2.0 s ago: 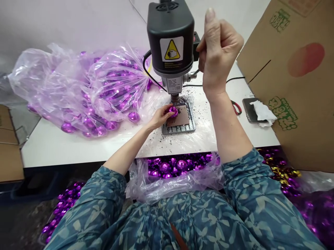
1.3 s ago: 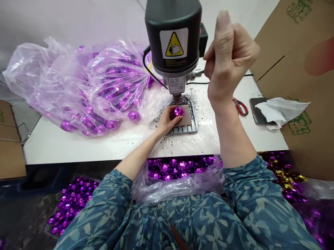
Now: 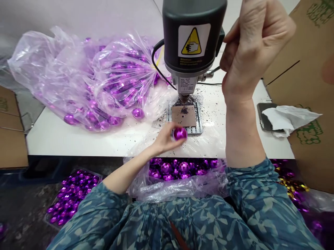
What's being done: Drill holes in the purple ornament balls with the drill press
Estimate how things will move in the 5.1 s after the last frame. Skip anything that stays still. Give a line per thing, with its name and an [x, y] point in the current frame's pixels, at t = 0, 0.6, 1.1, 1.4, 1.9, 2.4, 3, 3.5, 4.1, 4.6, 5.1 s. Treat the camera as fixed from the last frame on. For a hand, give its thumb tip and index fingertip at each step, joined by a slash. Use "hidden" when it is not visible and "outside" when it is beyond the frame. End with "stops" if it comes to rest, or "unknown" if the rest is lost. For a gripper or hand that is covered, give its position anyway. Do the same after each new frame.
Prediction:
drill press feed lever: [217, 69] [215, 62] [216, 61] [219, 64] [219, 68] [219, 70] [219, 70] [216, 75] [214, 81] [217, 72] [214, 67]
purple ornament ball: hidden hidden hidden [160, 85] [166, 107] [179, 113] [182, 112] [184, 113] [184, 113] [184, 114] hidden
right hand: outside/[235, 41] outside/[225, 48] unknown

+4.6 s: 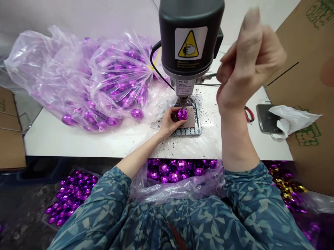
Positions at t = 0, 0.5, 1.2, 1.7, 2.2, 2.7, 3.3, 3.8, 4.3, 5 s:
drill press feed lever: [214, 75] [211, 69] [213, 65] [214, 67] [215, 70] [217, 74] [217, 74] [218, 75] [214, 81] [213, 84]
purple ornament ball: hidden hidden hidden [157, 94] [166, 108] [174, 110] [181, 113] [183, 113] stops
left hand: [186, 121]/[179, 111] [172, 139]/[173, 136] [160, 92]/[153, 84] [158, 100]/[160, 90] [163, 100]/[169, 101] [174, 111]/[173, 103] [182, 119]/[179, 108] [187, 121]/[180, 109] stops
right hand: [268, 18]/[224, 70] outside/[224, 47] outside/[221, 48] outside/[225, 54] outside/[227, 54] outside/[228, 58] [262, 8]/[224, 58] [282, 7]/[229, 66] [241, 68]/[216, 89] [226, 94]/[215, 105]

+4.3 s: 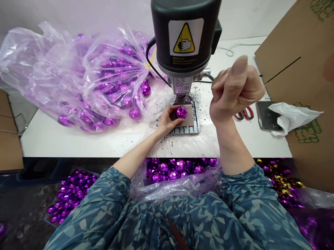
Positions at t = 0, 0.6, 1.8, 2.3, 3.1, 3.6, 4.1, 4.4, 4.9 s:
drill press feed lever: [211, 78] [211, 81] [210, 67] [212, 65] [213, 67] [213, 68] [213, 66] [214, 68] [212, 79]
purple ornament ball: [146, 89] [146, 89] [146, 89] [147, 83] [174, 110] [176, 110] [181, 112] stops
left hand: [185, 119]/[178, 108] [186, 119]/[179, 108] [166, 152]/[176, 150] [155, 92]/[155, 87] [175, 112]/[172, 104] [178, 112]/[173, 106] [183, 117]/[179, 106] stops
right hand: [240, 63]/[215, 86] [224, 91]/[213, 103] outside/[232, 23] outside/[224, 32] outside/[232, 31] outside/[223, 31] outside/[232, 20] outside/[228, 37] [238, 62]/[211, 82]

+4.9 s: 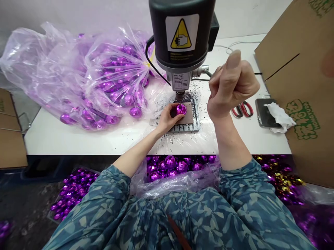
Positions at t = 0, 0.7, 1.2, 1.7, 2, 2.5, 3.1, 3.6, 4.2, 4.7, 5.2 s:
drill press feed lever: [209, 74] [211, 77] [211, 61] [211, 59] [212, 58] [212, 55] [211, 59] [211, 61] [211, 61] [211, 68] [209, 74]
purple ornament ball: [181, 110] [181, 109] [177, 128] [195, 162] stops
purple ornament ball: hidden hidden hidden hidden hidden [153, 79] [157, 101] [171, 110] [181, 110] stops
left hand: [184, 115]/[179, 106] [184, 115]/[178, 107] [183, 131]/[178, 124] [179, 146]/[181, 141] [154, 88]/[157, 84] [158, 82]/[156, 77] [159, 95]/[163, 98] [174, 115]/[170, 105] [183, 116]/[179, 106] stops
right hand: [233, 57]/[209, 78] [228, 71]/[210, 94] outside/[233, 6] outside/[228, 11] outside/[222, 14] outside/[222, 19] outside/[226, 14] outside/[229, 10] outside/[218, 16] outside/[218, 59] [235, 59]/[211, 84]

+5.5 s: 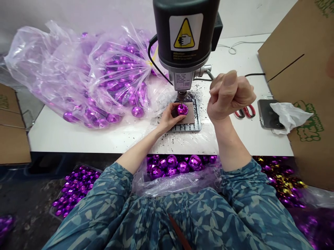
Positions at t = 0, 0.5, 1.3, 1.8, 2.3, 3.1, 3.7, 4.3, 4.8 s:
drill press feed lever: [211, 77] [213, 69] [211, 65] [212, 62] [214, 62] [214, 64] stops
purple ornament ball: [182, 110] [181, 110] [176, 175] stops
purple ornament ball: hidden hidden hidden hidden [134, 88] [170, 110] [172, 109] [178, 107] [182, 110]
left hand: [186, 116]/[180, 105] [185, 116]/[178, 106] [160, 98]/[166, 97] [152, 89]/[148, 86] [149, 90]/[143, 87] [163, 102]/[171, 104] [168, 101]/[170, 102] [180, 111]/[175, 101] [186, 117]/[180, 104]
right hand: [230, 73]/[214, 95] outside/[224, 59] outside/[225, 27] outside/[222, 36] unknown

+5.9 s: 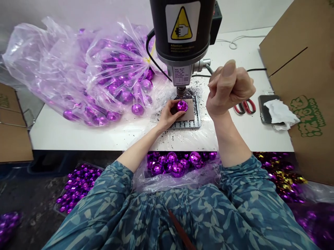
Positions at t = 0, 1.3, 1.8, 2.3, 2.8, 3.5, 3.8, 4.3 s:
drill press feed lever: [210, 70] hidden [209, 56] [209, 55] [211, 58] [213, 59] [211, 62] [209, 67]
purple ornament ball: [182, 106] [159, 161] hidden hidden hidden hidden hidden hidden
purple ornament ball: [147, 85] [147, 85] [152, 79] [156, 86] [170, 104] [180, 106] stops
left hand: [186, 112]/[179, 102] [165, 174]/[162, 161] [160, 84]/[160, 82] [150, 78]/[156, 78] [173, 109]/[168, 98] [183, 112]/[179, 101] [185, 113]/[181, 100] [185, 113]/[179, 103]

